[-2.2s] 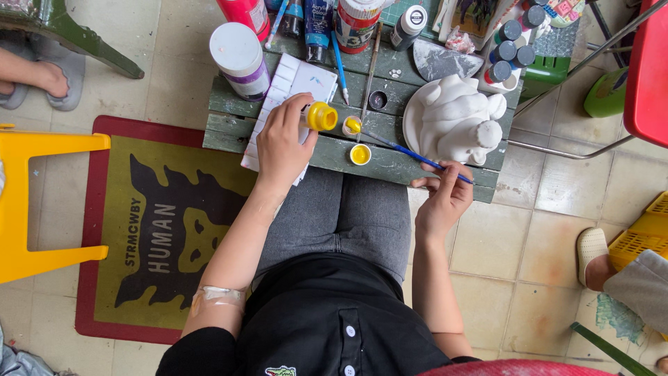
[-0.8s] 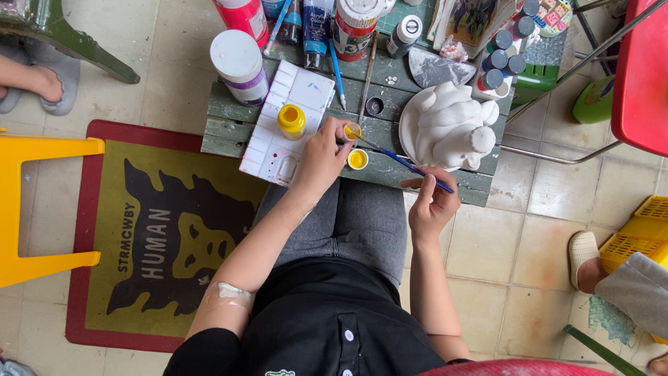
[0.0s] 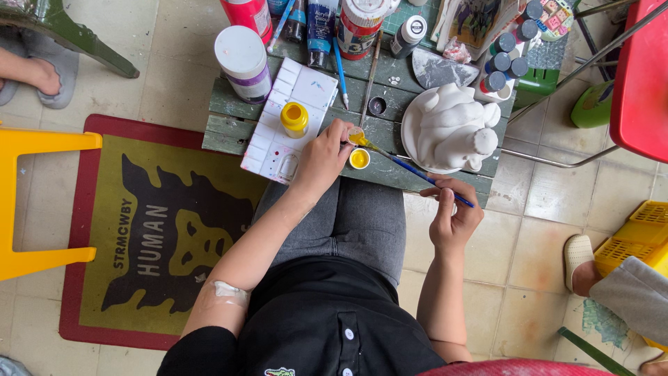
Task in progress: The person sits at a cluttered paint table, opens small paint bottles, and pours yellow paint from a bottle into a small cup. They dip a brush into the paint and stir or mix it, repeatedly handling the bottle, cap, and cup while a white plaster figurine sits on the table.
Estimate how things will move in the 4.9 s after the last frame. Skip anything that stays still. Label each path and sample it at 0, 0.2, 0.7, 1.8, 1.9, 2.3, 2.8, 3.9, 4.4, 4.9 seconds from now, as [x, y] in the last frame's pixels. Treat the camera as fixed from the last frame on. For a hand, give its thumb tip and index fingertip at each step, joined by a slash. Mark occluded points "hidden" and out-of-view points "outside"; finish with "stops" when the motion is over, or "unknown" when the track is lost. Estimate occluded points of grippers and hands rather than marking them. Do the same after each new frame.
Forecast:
yellow paint bottle: [294, 119] [294, 119] [294, 119] [295, 118] [301, 121] [316, 131] [318, 129] [297, 119] stops
dark blue paintbrush: [415, 172] [424, 165] [416, 166] [415, 164] [411, 169] [376, 183] [380, 166] [405, 157] [404, 159] [396, 176]
left hand: [353, 145]/[341, 134] [350, 144]/[338, 133] [351, 149]/[341, 139] [311, 136]/[284, 108] [310, 134]/[292, 104] [307, 142]/[311, 113] [305, 137]/[315, 112] [331, 151]/[314, 131] [353, 148]/[342, 108] [347, 146]/[332, 124]
right hand: [447, 186]/[443, 183] [460, 183]/[455, 180] [451, 174]/[447, 172] [462, 181]/[453, 176] [454, 187]/[447, 181] [400, 201]/[400, 196] [413, 174]/[406, 171] [438, 169]/[432, 166] [430, 166]/[426, 165] [421, 191]/[416, 188]

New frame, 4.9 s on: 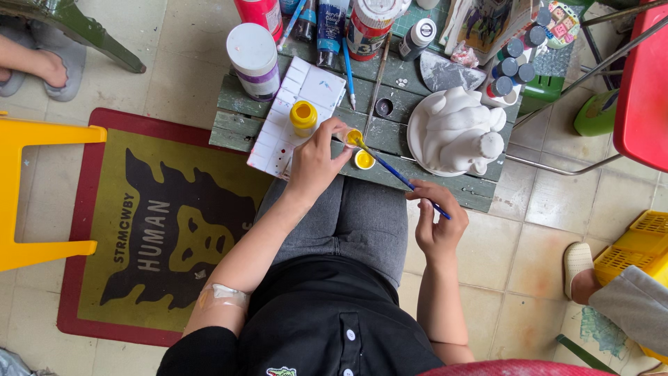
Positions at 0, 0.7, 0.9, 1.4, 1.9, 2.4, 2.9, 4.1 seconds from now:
dark blue paintbrush: [401, 178] [415, 181] [419, 178] [412, 181] [420, 173] [432, 179] [431, 176] [449, 183]
small clear cup of yellow paint: [352, 138] [355, 139] [353, 138] [354, 136] [360, 144] [357, 146] [362, 150] [356, 126]
left hand: [352, 147]/[337, 124] [353, 146]/[340, 125] [353, 148]/[340, 123] [352, 145]/[339, 121] [357, 153]/[345, 128] [356, 155]/[343, 129] [359, 161]/[347, 131] [356, 147]/[342, 106]
right hand: [425, 193]/[421, 190] [448, 199]/[442, 196] [450, 200]/[445, 195] [444, 202]/[440, 200] [460, 190]/[454, 186] [474, 195]/[467, 190] [482, 188]/[468, 185] [499, 197]/[487, 194]

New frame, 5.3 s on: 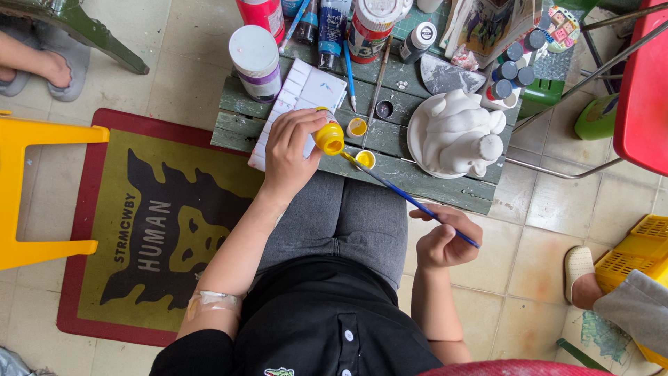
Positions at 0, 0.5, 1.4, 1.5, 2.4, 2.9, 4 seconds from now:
yellow paint bottle: [327, 134] [327, 130] [306, 126] [302, 124] [302, 122] [302, 122] [320, 128]
dark blue paintbrush: [407, 197] [387, 184] [414, 166] [415, 166] [400, 173] [414, 179] [397, 176]
left hand: [323, 140]/[321, 121] [316, 134]/[325, 124] [320, 139]/[298, 114] [317, 138]/[294, 111] [355, 141]/[347, 121] [353, 144]/[342, 124] [313, 138]/[317, 110]
right hand: [448, 227]/[448, 215] [414, 200]/[411, 197] [454, 190]/[445, 185] [454, 189]/[447, 185] [423, 190]/[421, 187] [439, 199]/[437, 195] [424, 188]/[424, 189]

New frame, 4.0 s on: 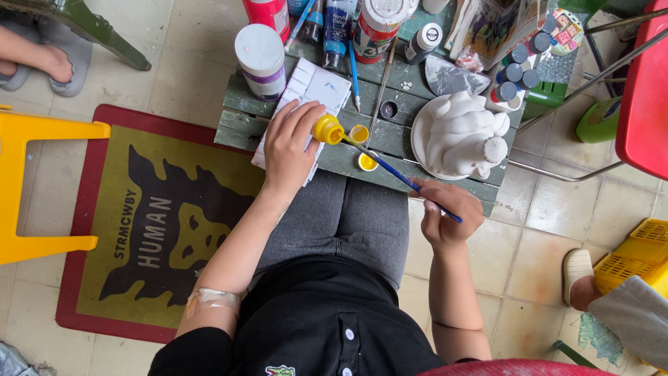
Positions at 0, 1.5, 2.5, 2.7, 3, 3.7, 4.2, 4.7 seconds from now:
yellow paint bottle: [323, 127] [323, 124] [299, 119] stops
dark blue paintbrush: [400, 176] [371, 165] [403, 173] [400, 175] [403, 182] [425, 180] [424, 176] [411, 175]
left hand: [316, 137]/[320, 109] [317, 126]/[312, 110] [348, 154]/[335, 127] [359, 148]/[346, 118] [358, 148]/[350, 118] stops
right hand: [427, 190]/[427, 190] [409, 184]/[398, 180] [429, 195]/[427, 187] [423, 195]/[421, 188] [427, 201]/[421, 196] [462, 203]/[456, 196] [465, 192]/[456, 190] [441, 195]/[437, 190]

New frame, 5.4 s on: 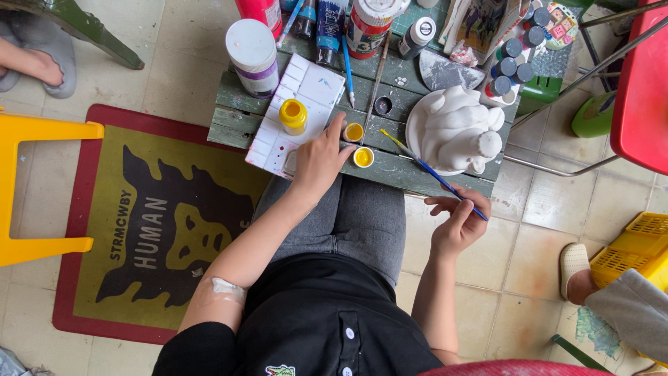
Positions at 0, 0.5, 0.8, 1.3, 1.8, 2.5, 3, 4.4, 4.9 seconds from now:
yellow paint bottle: [292, 116] [292, 116] [292, 116] [292, 116] [292, 116] [292, 116] [292, 116] [320, 126] [332, 96]
dark blue paintbrush: [434, 174] [403, 168] [408, 170] [425, 171] [411, 162] [412, 170] [436, 172] [402, 185] [411, 172]
left hand: [354, 147]/[341, 114] [355, 143]/[343, 108] [356, 143]/[345, 112] [356, 143]/[345, 113] [355, 143]/[344, 114] [356, 143]/[345, 113] [353, 148]/[340, 111] [316, 140]/[322, 110] [319, 100]/[342, 82]
right hand: [469, 201]/[464, 193] [432, 187]/[431, 183] [439, 188]/[437, 186] [457, 191]/[455, 187] [446, 175]/[442, 171] [446, 190]/[444, 187] [472, 198]/[469, 193] [442, 218]/[442, 204] [446, 197]/[444, 189]

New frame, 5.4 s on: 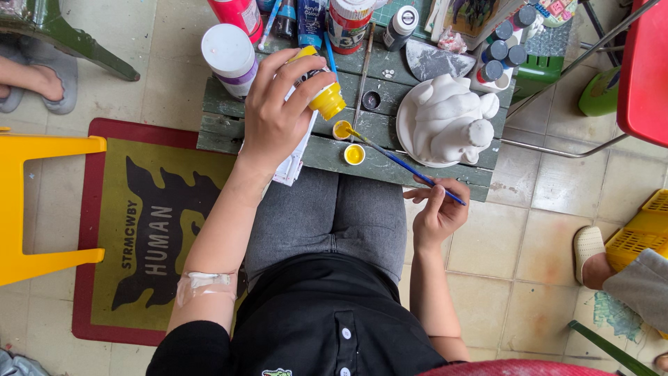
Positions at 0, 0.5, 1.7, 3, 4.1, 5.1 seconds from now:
yellow paint bottle: [318, 86] [321, 87] [326, 113] [289, 116] stops
dark blue paintbrush: [406, 167] [413, 170] [387, 155] [399, 160] stops
left hand: [310, 90]/[330, 75] [311, 92]/[333, 75] [319, 124]/[324, 96] [302, 136]/[260, 101] [347, 140]/[333, 111] [348, 140]/[333, 113]
right hand: [441, 184]/[441, 182] [461, 196]/[455, 189] [431, 170]/[416, 164] [436, 180]/[426, 173] stops

